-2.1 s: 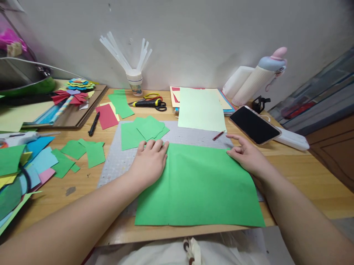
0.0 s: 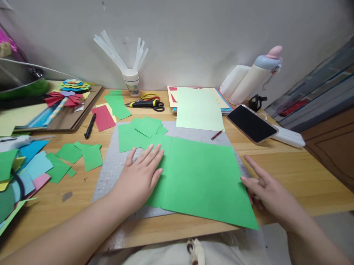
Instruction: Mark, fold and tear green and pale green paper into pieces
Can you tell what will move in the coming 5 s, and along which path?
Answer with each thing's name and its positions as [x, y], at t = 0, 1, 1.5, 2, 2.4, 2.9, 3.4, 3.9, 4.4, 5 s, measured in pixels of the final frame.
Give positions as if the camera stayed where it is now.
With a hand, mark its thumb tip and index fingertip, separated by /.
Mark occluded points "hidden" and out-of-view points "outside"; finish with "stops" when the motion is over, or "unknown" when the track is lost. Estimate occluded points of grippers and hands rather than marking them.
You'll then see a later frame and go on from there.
large green paper sheet: [198, 178] [227, 185] [228, 129] [209, 114] [196, 104] stops
green paper strip: hidden [158, 166] [158, 166] [152, 171] [153, 169] [152, 159] [165, 151] [172, 156] stops
left hand: [161, 167]/[165, 152] [161, 174]/[164, 157] [160, 175]/[164, 157] [145, 158]/[146, 149] [153, 182]/[142, 174] [153, 180]/[144, 155] [140, 166]/[141, 166] [172, 176]/[172, 180] [172, 152]/[172, 145] [172, 173]/[180, 171]
right hand: [240, 174]/[245, 158] [265, 204]/[263, 180] [255, 139]/[257, 128] unknown

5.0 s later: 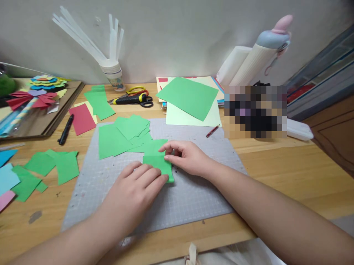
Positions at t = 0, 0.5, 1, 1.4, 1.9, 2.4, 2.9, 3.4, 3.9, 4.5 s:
green paper strip: [158, 160] [156, 171] stops
left hand: [156, 184]/[167, 180] [157, 209]/[167, 196] [156, 213]/[171, 200] [157, 218]/[171, 203] [156, 221]/[171, 201] [156, 221]/[170, 202] [157, 220]/[171, 202] [156, 218]/[170, 204] [151, 217]/[170, 203] [149, 217]/[172, 201]
right hand: [165, 158]/[159, 154] [165, 167]/[158, 164] [166, 168]/[158, 166] [168, 168]/[159, 164] [168, 168]/[159, 165] [168, 166]/[159, 163] [169, 165]/[160, 162] [169, 165]/[161, 165] [166, 168]/[160, 164] [166, 169]/[160, 165]

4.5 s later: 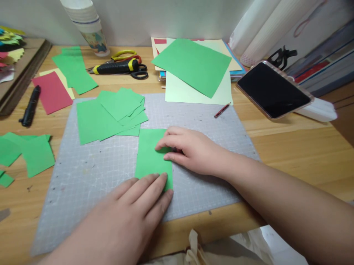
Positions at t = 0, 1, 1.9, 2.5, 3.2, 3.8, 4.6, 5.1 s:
green paper strip: [154, 160] [153, 163] [147, 166] [155, 221] [155, 233] [151, 219] [183, 190] [149, 176]
left hand: [146, 214]/[174, 193] [129, 215]/[124, 217] [149, 189]/[152, 169] [148, 198]/[147, 207] [139, 209]/[148, 225] [131, 188]/[133, 198] [128, 198]/[123, 214] [138, 184]/[125, 199]
right hand: [165, 156]/[157, 151] [165, 157]/[156, 153] [165, 174]/[153, 173] [162, 185]/[165, 195] [180, 192]/[179, 203] [165, 192]/[177, 203] [190, 156]/[202, 172] [157, 170]/[148, 159]

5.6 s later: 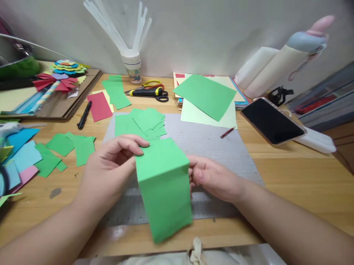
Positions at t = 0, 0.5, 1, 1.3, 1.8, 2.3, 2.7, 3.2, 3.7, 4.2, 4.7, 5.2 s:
green paper strip: [164, 185] [172, 184] [171, 181] [169, 189] [172, 206] [182, 215] [185, 209] [172, 208] [173, 214] [167, 166] [177, 188] [190, 174]
left hand: [142, 154]/[138, 156] [171, 168]/[170, 165] [164, 164]/[169, 162] [159, 158]/[160, 157] [171, 186]/[166, 193] [170, 187]/[167, 196] [159, 184]/[155, 192] [168, 181]/[165, 190] [166, 189]/[168, 201] [146, 152]/[143, 159] [172, 182]/[170, 158] [154, 165]/[159, 146]
right hand: [194, 179]/[175, 179] [179, 164]/[177, 164] [178, 167]/[170, 166] [186, 171]/[177, 173] [179, 181]/[181, 186] [175, 185]/[177, 193] [183, 180]/[187, 188] [180, 179]/[177, 182] [195, 187]/[191, 194] [180, 179]/[175, 174] [192, 190]/[189, 193] [212, 168]/[218, 172]

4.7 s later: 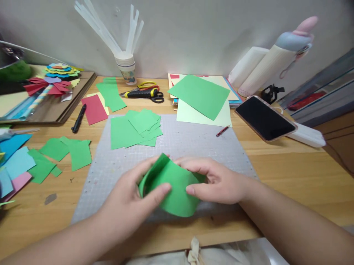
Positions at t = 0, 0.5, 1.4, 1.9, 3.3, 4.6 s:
green paper strip: [173, 188] [187, 174] [191, 177] [192, 177] [188, 144] [198, 121]
left hand: [168, 183]/[166, 159] [151, 166]/[155, 148] [158, 170]/[173, 157] [158, 171]/[173, 157] [164, 174]/[169, 155] [160, 173]/[167, 155]
right hand: [188, 189]/[185, 192] [208, 167]/[214, 171] [219, 169]/[217, 162] [222, 176]/[220, 166] [206, 139]/[201, 135] [214, 129]/[214, 121]

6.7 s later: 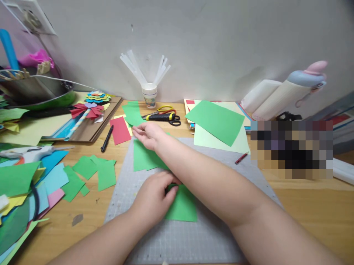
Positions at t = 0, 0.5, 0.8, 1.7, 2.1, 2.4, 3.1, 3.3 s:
small green paper square: [182, 203] [180, 199] [174, 176] [201, 187] [202, 188] [217, 167] [205, 165] [203, 170]
bunch of green paper squares: [164, 144] [164, 144] [164, 144] [166, 143] [166, 142] [178, 156] [203, 173] [202, 171]
left hand: [175, 188]/[181, 187] [173, 185]/[179, 184] [165, 165]/[164, 164] [167, 160]/[167, 145] [162, 148]/[167, 144] [172, 160]/[179, 155] [188, 172]/[182, 152] [196, 175]/[184, 151]

